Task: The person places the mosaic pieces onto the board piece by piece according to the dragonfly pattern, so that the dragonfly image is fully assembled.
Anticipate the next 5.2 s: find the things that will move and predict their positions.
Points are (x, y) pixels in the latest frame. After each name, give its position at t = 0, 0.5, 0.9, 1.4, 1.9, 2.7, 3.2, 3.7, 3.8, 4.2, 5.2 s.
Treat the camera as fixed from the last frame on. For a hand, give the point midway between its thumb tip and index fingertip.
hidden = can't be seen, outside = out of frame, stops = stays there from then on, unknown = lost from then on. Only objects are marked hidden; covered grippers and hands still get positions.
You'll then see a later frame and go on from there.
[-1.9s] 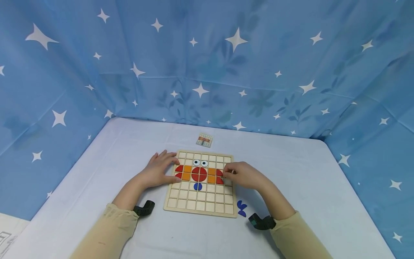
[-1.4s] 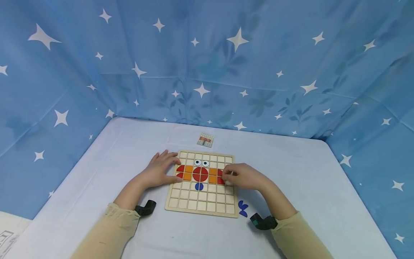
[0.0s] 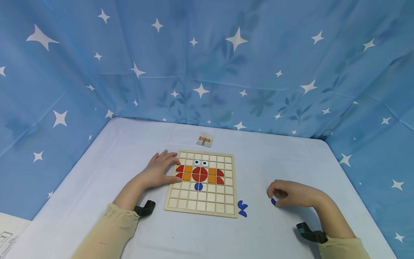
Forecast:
blue semicircle mosaic piece: (274, 202) (272, 200) (269, 196) (236, 184) (205, 186) (194, 195) stops
blue semicircle mosaic piece: (245, 206) (245, 206) (245, 206) (245, 206) (245, 206) (245, 206) (245, 206) (245, 206) (245, 206) (245, 206) (246, 191)
right hand: (277, 202) (276, 202) (273, 199) (240, 187) (209, 189) (197, 198) (195, 198) (207, 190) (212, 189) (239, 195) (249, 194)

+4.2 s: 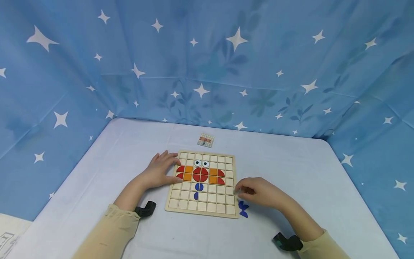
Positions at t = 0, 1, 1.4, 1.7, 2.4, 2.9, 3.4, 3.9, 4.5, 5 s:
blue semicircle mosaic piece: (245, 207) (246, 192) (247, 192) (248, 191) (248, 191) (246, 188) (226, 184) (205, 190) (201, 195) (200, 196)
right hand: (240, 196) (250, 194) (248, 194) (249, 193) (250, 194) (248, 190) (228, 187) (207, 194) stops

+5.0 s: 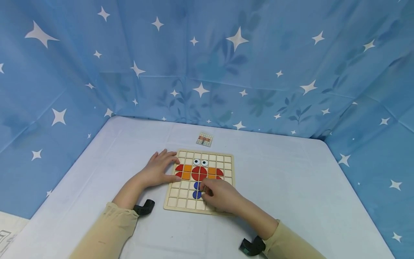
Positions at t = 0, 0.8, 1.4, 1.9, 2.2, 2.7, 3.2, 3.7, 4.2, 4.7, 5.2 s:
blue semicircle mosaic piece: (239, 200) (239, 200) (239, 200) (238, 198) (239, 196) (238, 195) (228, 193) (199, 200) (194, 203) stops
right hand: (204, 195) (223, 189) (244, 199) (242, 201) (242, 198) (242, 197) (231, 196) (203, 202) (197, 206) stops

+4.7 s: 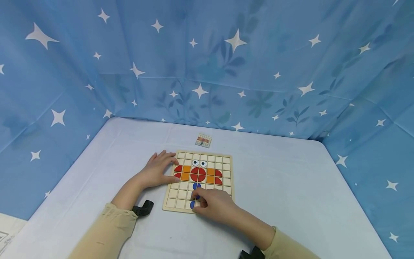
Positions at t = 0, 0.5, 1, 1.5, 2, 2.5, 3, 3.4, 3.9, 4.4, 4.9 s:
blue semicircle mosaic piece: (241, 213) (241, 213) (241, 213) (241, 213) (241, 213) (241, 211) (240, 205) (221, 200) (200, 203) stops
right hand: (195, 207) (196, 207) (220, 203) (243, 207) (244, 217) (243, 215) (240, 207) (222, 202) (201, 206) (199, 208) (202, 204)

